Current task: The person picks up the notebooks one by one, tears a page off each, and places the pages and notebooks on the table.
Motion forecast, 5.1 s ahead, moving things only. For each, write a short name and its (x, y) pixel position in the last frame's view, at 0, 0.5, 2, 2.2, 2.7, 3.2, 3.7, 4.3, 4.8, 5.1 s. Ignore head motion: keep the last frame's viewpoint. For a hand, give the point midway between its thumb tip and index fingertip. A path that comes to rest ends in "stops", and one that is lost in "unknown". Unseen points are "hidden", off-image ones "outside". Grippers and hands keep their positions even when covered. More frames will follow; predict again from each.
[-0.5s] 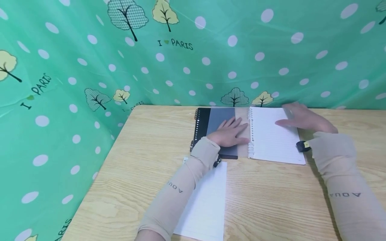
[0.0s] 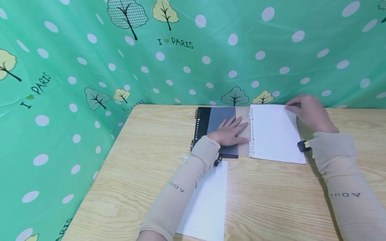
white notebook with translucent cover: (263, 133) (263, 132) hidden (262, 132) (262, 131) (263, 129) hidden hidden (269, 121) (271, 125)
white lined notebook page: (276, 132) (276, 132) (275, 132) (274, 133) (271, 135) (268, 136) (266, 135) (266, 135) (265, 136) (265, 138)
right hand: (285, 107) (285, 112) (282, 115) (278, 121) (267, 132) (262, 138) (261, 141) (263, 144) (262, 149) (264, 159)

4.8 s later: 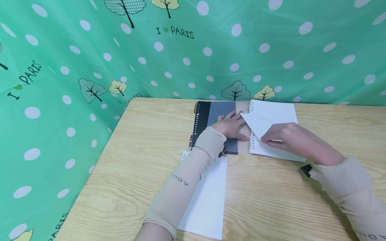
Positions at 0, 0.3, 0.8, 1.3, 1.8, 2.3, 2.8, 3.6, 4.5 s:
white notebook with translucent cover: (271, 118) (273, 121) (275, 123) (275, 125) (276, 127) hidden hidden hidden hidden
white lined notebook page: (267, 133) (267, 135) (269, 141) (269, 156) (267, 163) (267, 165) (265, 175) (265, 190) (260, 203)
right hand: (264, 146) (265, 156) (270, 161) (268, 182) (259, 201) (258, 204) (258, 216) outside outside

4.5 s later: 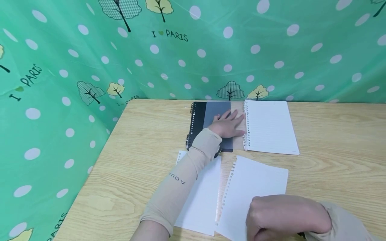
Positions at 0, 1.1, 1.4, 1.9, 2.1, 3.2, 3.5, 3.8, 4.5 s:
white lined notebook page: (252, 197) (251, 182) (254, 181) (258, 173) (266, 170) (265, 199) (260, 202) (262, 203) (262, 205)
right hand: outside (252, 193) (255, 183) (262, 166) (268, 161) (289, 162) (275, 169) (272, 168) (268, 159)

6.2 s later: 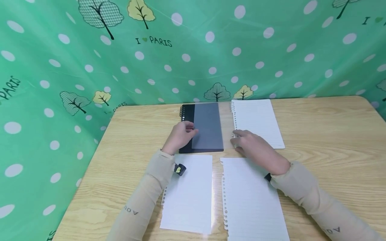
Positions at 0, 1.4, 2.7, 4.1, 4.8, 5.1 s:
left hand: (194, 128) (192, 129) (201, 124) (222, 123) (236, 126) (242, 130)
right hand: (233, 146) (235, 146) (234, 146) (234, 144) (244, 120) (250, 114)

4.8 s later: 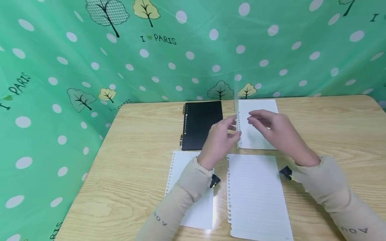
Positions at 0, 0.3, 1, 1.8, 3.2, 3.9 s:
left hand: (238, 124) (244, 128) (252, 131) (254, 135) (252, 143) (250, 144)
right hand: (247, 118) (253, 111) (264, 110) (275, 116) (287, 129) (287, 133)

